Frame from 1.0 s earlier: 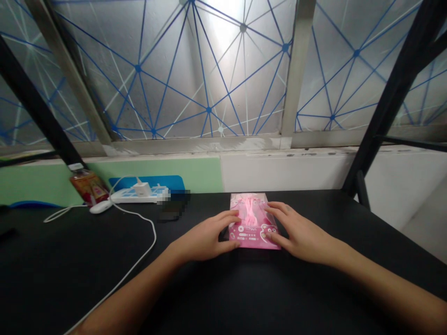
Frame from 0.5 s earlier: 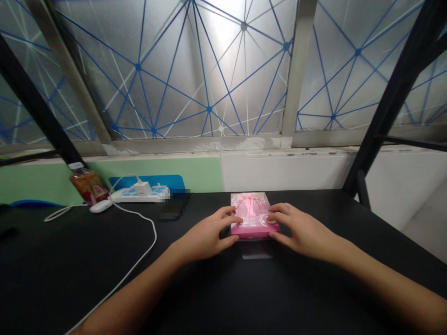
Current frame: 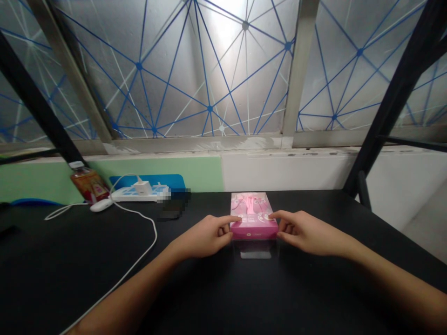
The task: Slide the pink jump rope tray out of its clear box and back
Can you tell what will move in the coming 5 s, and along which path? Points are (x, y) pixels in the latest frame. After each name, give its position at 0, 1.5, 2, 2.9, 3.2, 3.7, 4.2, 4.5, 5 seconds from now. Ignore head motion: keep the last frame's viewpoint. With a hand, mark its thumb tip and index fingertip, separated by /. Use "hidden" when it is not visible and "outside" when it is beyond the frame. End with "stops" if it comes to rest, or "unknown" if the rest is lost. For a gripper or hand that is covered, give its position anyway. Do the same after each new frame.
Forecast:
left hand: (233, 234)/(243, 223) (234, 230)/(241, 222) (236, 232)/(243, 223) (240, 231)/(246, 221) (240, 234)/(247, 225) (232, 234)/(245, 225) (240, 230)/(247, 221) stops
right hand: (278, 234)/(269, 224) (272, 256)/(264, 240) (273, 231)/(263, 225) (274, 231)/(267, 223) (279, 233)/(269, 225) (284, 236)/(271, 228) (276, 228)/(271, 226) (279, 226)/(274, 225) (278, 226)/(275, 226)

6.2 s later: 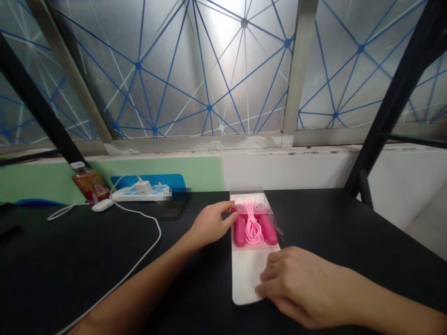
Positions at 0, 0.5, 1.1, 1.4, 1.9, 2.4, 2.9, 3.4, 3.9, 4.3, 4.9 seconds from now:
pink jump rope on cardboard tray: (255, 236) (263, 265) (267, 262) (258, 267) (253, 267) (249, 266) (253, 264) (257, 257) (255, 271) (253, 261) (255, 243)
clear plastic box: (251, 207) (250, 202) (247, 201) (247, 201) (247, 201) (247, 201) (247, 201) (247, 201) (244, 202) (246, 206) (251, 212)
left hand: (237, 214)/(239, 208) (237, 209)/(240, 203) (245, 246)/(245, 229) (237, 248)/(238, 236) (233, 250)/(232, 238) (230, 248)/(229, 236) (236, 245)/(236, 230) (232, 223)/(234, 219) (229, 222)/(230, 215) (227, 222)/(228, 220) (231, 229)/(240, 220)
right hand: (278, 303)/(272, 310) outside (278, 249)/(273, 227) (268, 246)/(263, 235) (262, 245)/(260, 237) (259, 244)/(255, 234) (246, 308)/(234, 262) (249, 285)/(235, 260) (251, 325)/(236, 285) (248, 288)/(236, 261) (251, 304)/(240, 271)

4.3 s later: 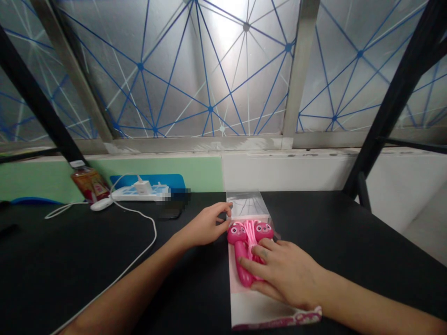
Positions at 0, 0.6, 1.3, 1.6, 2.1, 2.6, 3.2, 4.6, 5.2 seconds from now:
pink jump rope on cardboard tray: (256, 260) (258, 243) (255, 228) (254, 228) (252, 226) (249, 224) stops
clear plastic box: (248, 207) (253, 214) (253, 214) (253, 215) (250, 218) stops
left hand: (231, 223)/(232, 221) (234, 230)/(243, 221) (235, 231)/(243, 225) (233, 232)/(242, 225) (239, 253)/(243, 223) (233, 240)/(239, 231) (233, 237)/(239, 231) (234, 237)/(240, 229) (238, 240)/(241, 229)
right hand: (252, 285)/(240, 260) (254, 299)/(244, 269) (255, 291)/(248, 275) (269, 305)/(247, 272) (270, 241)/(265, 220) (275, 239)/(268, 232) (275, 238)/(270, 234) (270, 248)/(264, 245) (270, 237)/(263, 227)

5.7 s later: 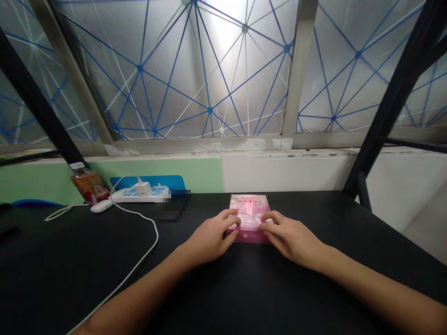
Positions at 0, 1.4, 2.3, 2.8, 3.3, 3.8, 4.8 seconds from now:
pink jump rope on cardboard tray: (249, 219) (250, 220) (255, 227) (254, 228) (258, 237) (258, 247) (260, 265)
clear plastic box: (249, 218) (250, 219) (254, 217) (253, 217) (254, 208) (251, 201) (250, 201)
left hand: (236, 233)/(242, 226) (225, 237)/(240, 231) (238, 231)/(244, 225) (240, 234)/(244, 226) (241, 216)/(243, 212) (239, 211)/(242, 203) (238, 248)/(240, 235)
right hand: (269, 235)/(259, 232) (275, 238)/(261, 229) (269, 279)/(261, 270) (270, 267)/(259, 261) (279, 306)/(274, 313) unknown

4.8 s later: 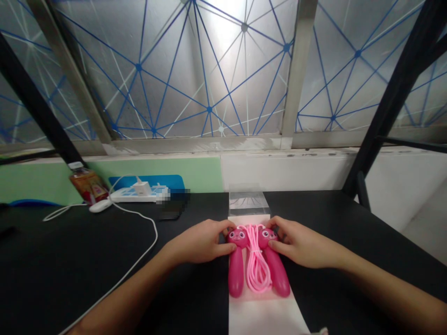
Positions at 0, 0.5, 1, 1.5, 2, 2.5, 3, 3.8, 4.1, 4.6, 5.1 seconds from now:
pink jump rope on cardboard tray: (258, 265) (258, 264) (259, 260) (264, 256) (260, 265) (260, 245) (259, 240) (255, 225) (254, 225) (250, 219) (251, 219)
clear plastic box: (248, 202) (248, 202) (248, 202) (248, 202) (249, 201) (252, 207) (256, 209) (254, 214) (253, 215) stops
left hand: (237, 247)/(239, 234) (238, 244)/(241, 229) (238, 241)/(239, 228) (239, 219)/(241, 211) (231, 218)/(234, 213) (231, 225)/(239, 223) (233, 227)/(241, 226) (233, 229)/(238, 230) (237, 234)/(241, 227) (233, 233)/(240, 227) (231, 235)/(239, 228)
right hand: (269, 243)/(266, 236) (267, 242)/(261, 232) (256, 276)/(246, 246) (257, 291)/(243, 258) (259, 310)/(244, 280) (255, 271)/(244, 245) (260, 320)/(247, 287) (273, 283)/(252, 264) (270, 242)/(263, 219) (274, 235)/(269, 226) (276, 235)/(272, 228)

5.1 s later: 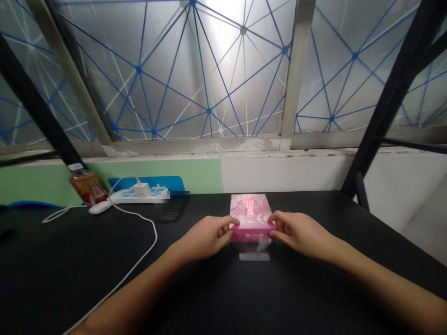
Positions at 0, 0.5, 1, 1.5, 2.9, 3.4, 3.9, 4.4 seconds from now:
pink jump rope on cardboard tray: (251, 219) (252, 216) (252, 217) (250, 217) (251, 216) (250, 219) (253, 220) (257, 227)
right hand: (275, 234)/(271, 227) (272, 237)/(267, 240) (272, 262)/(262, 241) (272, 231)/(265, 221) (273, 233)/(261, 224) (272, 233)/(264, 229) (270, 232)/(267, 230) (271, 284)/(258, 277)

